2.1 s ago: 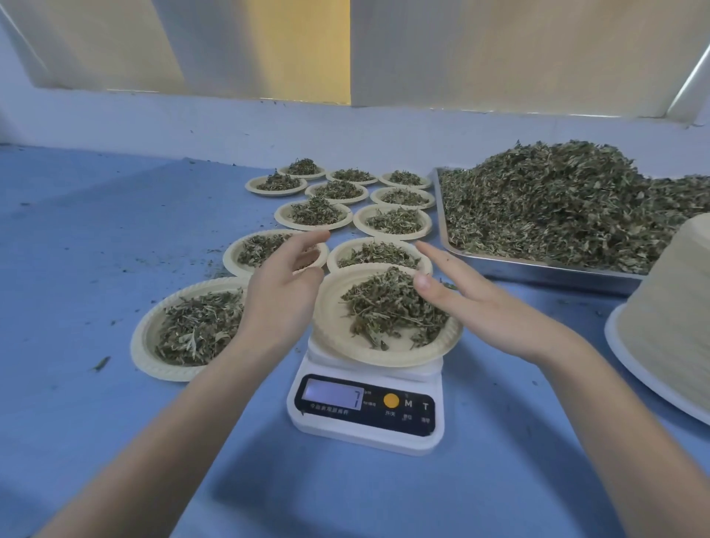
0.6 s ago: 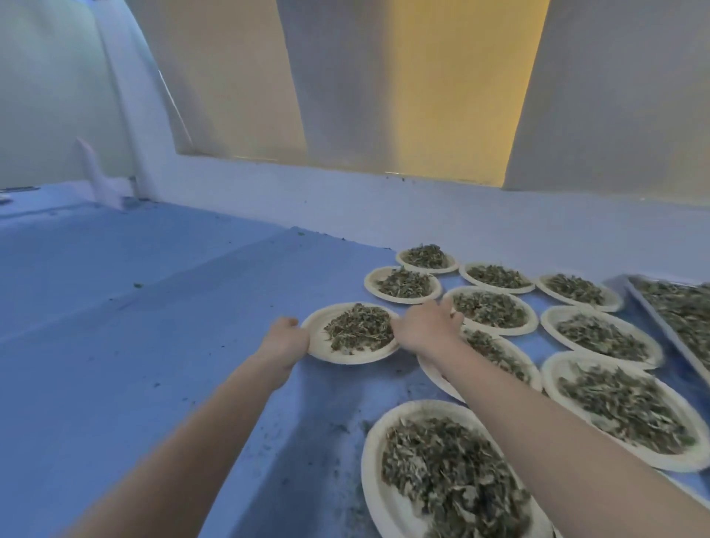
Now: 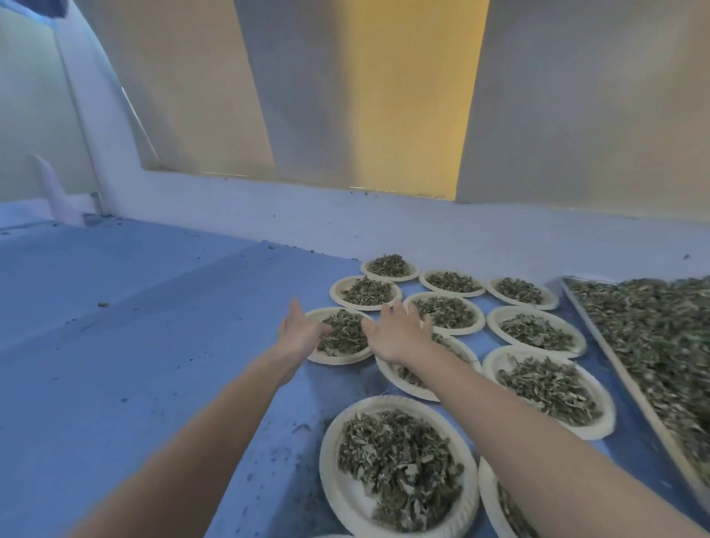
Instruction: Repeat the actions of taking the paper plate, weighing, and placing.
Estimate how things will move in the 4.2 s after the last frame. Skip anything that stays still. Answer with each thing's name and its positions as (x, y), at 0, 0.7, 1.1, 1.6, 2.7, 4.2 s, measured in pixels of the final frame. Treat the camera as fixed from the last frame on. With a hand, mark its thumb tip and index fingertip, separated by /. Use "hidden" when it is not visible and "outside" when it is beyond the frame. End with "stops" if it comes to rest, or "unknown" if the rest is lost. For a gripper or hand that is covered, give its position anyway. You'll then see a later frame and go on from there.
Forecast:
left hand: (328, 324)/(292, 294) outside unknown
right hand: (366, 317)/(386, 301) outside unknown

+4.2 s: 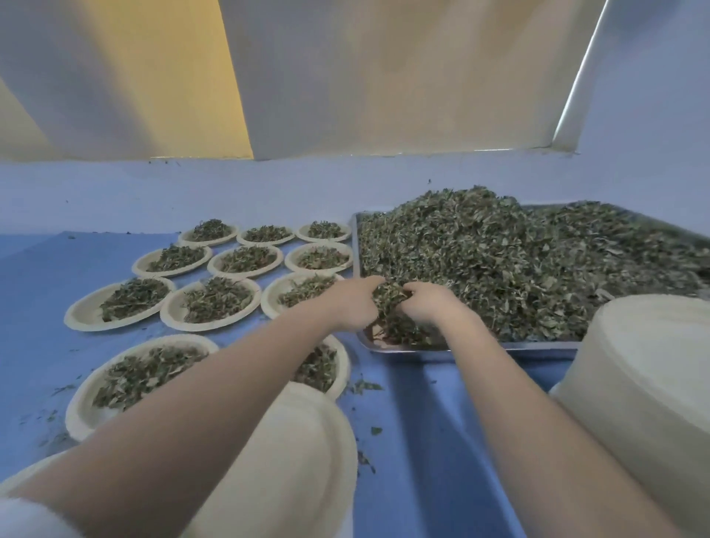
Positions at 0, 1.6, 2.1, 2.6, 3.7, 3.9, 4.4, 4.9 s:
handful of dried leaves: (390, 306) (398, 328) (402, 287) (313, 285) (266, 465) stops
left hand: (364, 299)/(384, 270) (393, 299)/(397, 304) unknown
right hand: (398, 304)/(399, 289) (396, 284)/(397, 307) (393, 261)/(384, 272) (305, 251)/(300, 262) (281, 409)/(260, 370) (275, 435)/(267, 369) (225, 444)/(250, 380) (376, 295)/(377, 286)

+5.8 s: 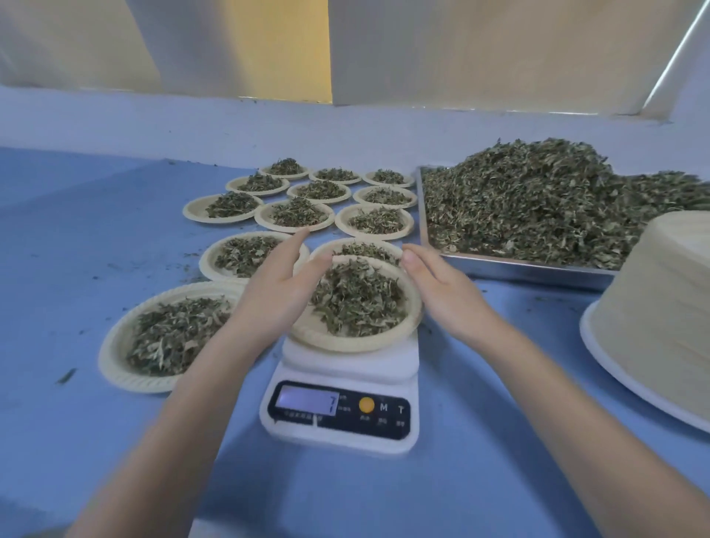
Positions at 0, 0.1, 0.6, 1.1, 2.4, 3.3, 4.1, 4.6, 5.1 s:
paper plate: (355, 303) (355, 301) (329, 264) (178, 213) (166, 250) stops
paper plate: hidden hidden hidden hidden (700, 211) outside (423, 220) (369, 308) (364, 314)
handful of dried leaves: (357, 297) (357, 296) (328, 258) (170, 200) (169, 243) stops
left hand: (327, 244)/(309, 216) (315, 254)/(287, 228) (272, 216)/(258, 220) (94, 167)/(93, 172) (344, 100)/(347, 100) (649, 232)/(654, 237) (362, 190)/(373, 167) (307, 281)/(305, 261) (294, 251)/(280, 241)
right hand: (404, 251)/(396, 243) (405, 253)/(398, 246) (375, 215)/(377, 216) (204, 167)/(215, 171) (343, 115)/(344, 121) outside (493, 186)/(476, 187) (408, 274)/(401, 269) (404, 234)/(398, 239)

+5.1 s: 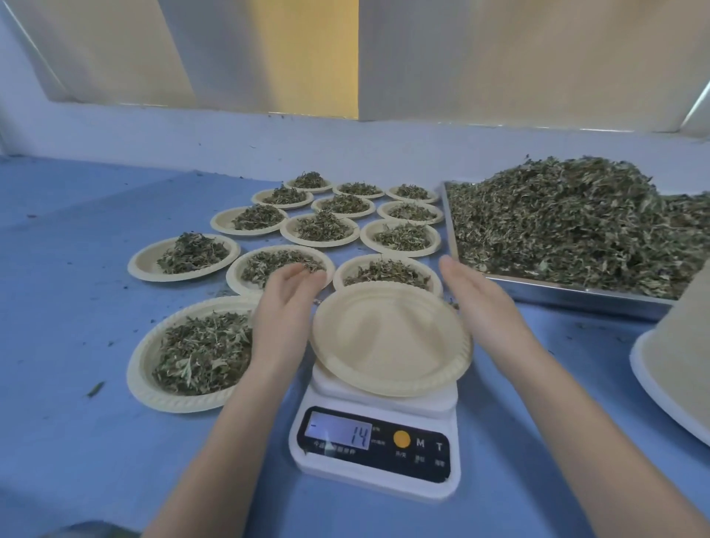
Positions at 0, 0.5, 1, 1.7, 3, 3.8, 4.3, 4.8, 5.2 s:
handful of dried leaves: hidden hidden hidden hidden (516, 244) (490, 226) (492, 207) (407, 260) (395, 325)
left hand: (325, 270)/(310, 259) (302, 292)/(313, 258) (366, 258)/(382, 226) (477, 253)/(488, 231) (495, 261)/(493, 231) (482, 247)/(472, 231) (474, 194)/(480, 224) (351, 222)/(374, 242) (299, 247)/(318, 232)
right hand: (440, 255)/(431, 259) (481, 249)/(452, 246) (470, 241)/(449, 235) (541, 260)/(570, 252) (515, 244)/(543, 235) (486, 213)/(500, 209) (516, 177)/(511, 181) (396, 235)/(392, 225) (417, 239)/(373, 235)

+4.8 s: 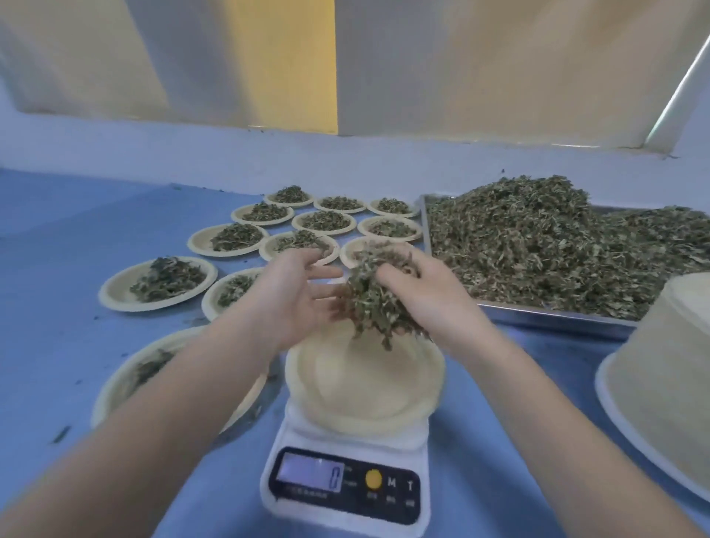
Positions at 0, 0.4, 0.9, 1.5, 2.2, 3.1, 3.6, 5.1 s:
paper plate: (365, 375) (365, 375) (365, 375) (366, 360) (62, 325) (81, 349) stops
paper plate: hidden hidden hidden hidden hidden hidden outside (486, 274)
handful of dried leaves: (379, 294) (366, 364) (366, 364) (363, 357) (49, 311) (77, 345) stops
left hand: (324, 255)/(348, 274) (270, 287)/(290, 269) (272, 333)/(285, 296) (307, 326)/(295, 291) outside (24, 285)/outside (392, 201)/(405, 185) (429, 235)/(447, 223)
right hand: (368, 270)/(365, 257) (382, 287)/(343, 273) (384, 307)/(371, 273) (403, 294)/(403, 285) (67, 262)/(115, 259) (71, 284)/(114, 261) (400, 194)/(406, 169) (563, 247)/(539, 243)

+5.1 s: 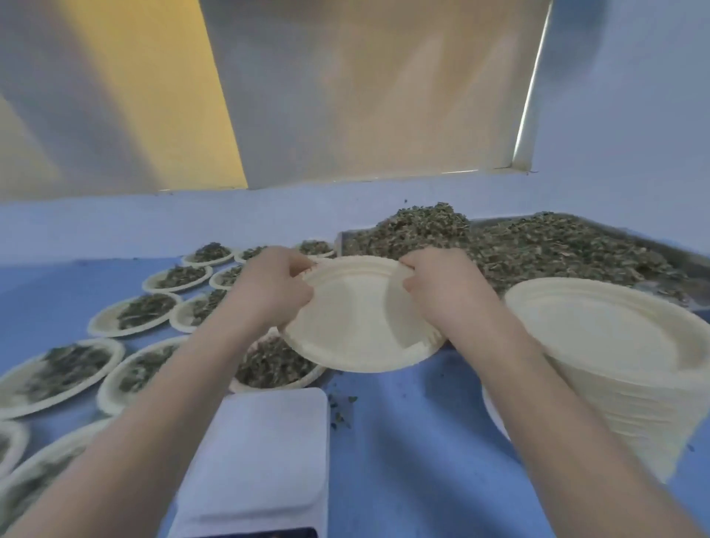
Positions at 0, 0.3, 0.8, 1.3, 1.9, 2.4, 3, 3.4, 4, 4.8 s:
paper plate: (362, 313) (272, 395) (280, 427) stops
handful of dried leaves: hidden hidden hidden hidden hidden hidden (370, 312) (374, 311) (352, 271) (257, 409)
left hand: (303, 288)/(322, 272) (207, 382)/(228, 361) (222, 404)/(215, 366) (161, 396)/(159, 354) (173, 399)/(175, 355) (316, 322)/(339, 286) (357, 310)/(357, 295) (365, 318)/(365, 314) (342, 290)/(350, 270) (209, 371)/(233, 345)
right hand: (422, 277)/(407, 275) (317, 348)/(305, 340) (305, 377)/(308, 358) (284, 329)/(300, 308) (266, 349)/(292, 317) (350, 305)/(373, 268) (358, 306)/(383, 308) (366, 331)/(374, 314) (352, 283)/(351, 266) (260, 371)/(263, 337)

